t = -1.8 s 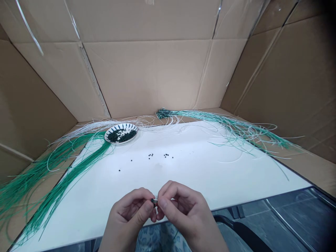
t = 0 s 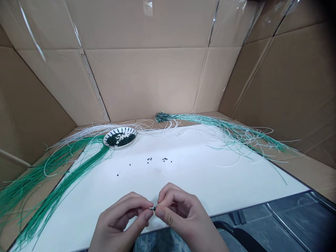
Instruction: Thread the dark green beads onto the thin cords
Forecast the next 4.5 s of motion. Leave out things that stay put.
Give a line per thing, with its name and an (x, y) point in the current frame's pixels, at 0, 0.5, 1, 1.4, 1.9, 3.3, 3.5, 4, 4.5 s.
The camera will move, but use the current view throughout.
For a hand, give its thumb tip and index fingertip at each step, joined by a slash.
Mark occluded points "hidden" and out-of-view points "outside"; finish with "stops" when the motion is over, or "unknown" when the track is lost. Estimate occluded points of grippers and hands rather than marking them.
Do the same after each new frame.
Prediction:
left hand: (158, 207)/(155, 212) (152, 203)/(150, 210) (155, 202)/(150, 203) (155, 201)/(149, 199) (155, 203)/(149, 200) (155, 203)/(149, 200) (155, 203)/(150, 200) (156, 201)/(150, 200) (155, 200)/(151, 198)
right hand: (150, 209)/(159, 221) (152, 205)/(158, 212) (152, 200)/(158, 212) (151, 215)/(159, 216) (151, 215)/(159, 216) (150, 216)/(162, 217) (150, 217)/(161, 218) (151, 215)/(161, 217) (146, 209)/(159, 214)

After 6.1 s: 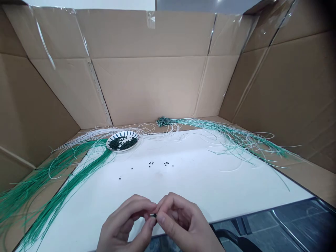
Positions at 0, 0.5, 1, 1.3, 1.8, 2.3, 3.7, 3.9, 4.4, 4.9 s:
thin green and white cords with beads: (155, 216) (163, 212) (173, 195) (190, 185) (207, 187) (202, 188) (168, 185) (167, 185) (163, 191) (147, 216)
small bunch of dark green beads: (151, 164) (151, 164) (151, 164) (151, 164) (152, 163) (155, 164) (139, 189) (139, 190) (144, 193) (138, 216)
right hand: (157, 210)/(158, 221) (153, 213)/(153, 211) (173, 189)/(176, 205) (195, 182)/(192, 196) (213, 184)/(209, 199) (206, 186)/(204, 198) (169, 185)/(172, 195) (169, 185)/(172, 195) (164, 189)/(166, 199) (145, 216)/(150, 224)

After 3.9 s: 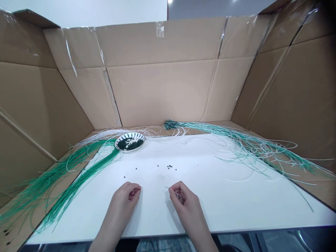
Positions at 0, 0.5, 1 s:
thin green and white cords with beads: (168, 188) (163, 193) (145, 213)
small bunch of dark green beads: (140, 189) (144, 192) (135, 210)
left hand: (139, 189)/(142, 192) (145, 191)/(146, 195) (139, 205)/(143, 213)
right hand: (170, 187)/(172, 198) (163, 191)/(165, 200) (142, 213)/(147, 221)

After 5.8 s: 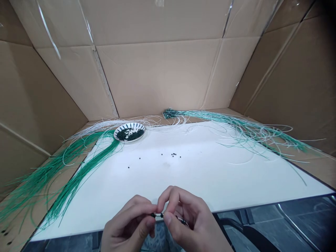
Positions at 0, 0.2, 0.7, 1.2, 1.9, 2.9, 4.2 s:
thin green and white cords with beads: (160, 216) (161, 216) (159, 212) (158, 210) (164, 209) (164, 209) (158, 215)
small bunch of dark green beads: (153, 215) (154, 215) (153, 211) (153, 209) (153, 206) (154, 207) (156, 214)
left hand: (154, 218)/(157, 211) (154, 218)/(158, 216) (145, 218)/(155, 210) (147, 214)/(155, 202) (148, 214)/(159, 200) (150, 209)/(155, 212) (155, 215)/(158, 221)
right hand: (160, 213)/(170, 218) (153, 222)/(170, 220) (157, 217)/(163, 218) (158, 214)/(161, 219) (155, 209)/(161, 212) (156, 213)/(167, 214) (154, 212)/(161, 225)

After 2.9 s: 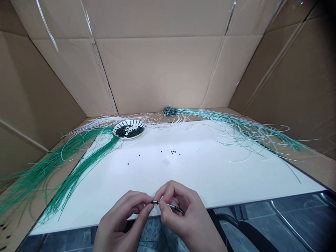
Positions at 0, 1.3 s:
thin green and white cords with beads: (164, 204) (158, 210)
small bunch of dark green beads: (154, 202) (156, 209)
left hand: (150, 204)/(155, 206) (155, 209)/(158, 215)
right hand: (156, 208)/(167, 209) (155, 207)/(161, 219)

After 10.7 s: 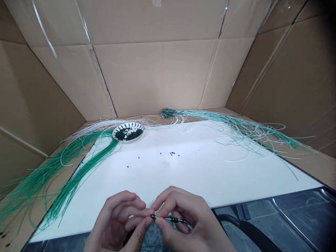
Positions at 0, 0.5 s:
thin green and white cords with beads: (165, 218) (165, 209)
right hand: (158, 224)/(159, 225) (154, 212)/(152, 213)

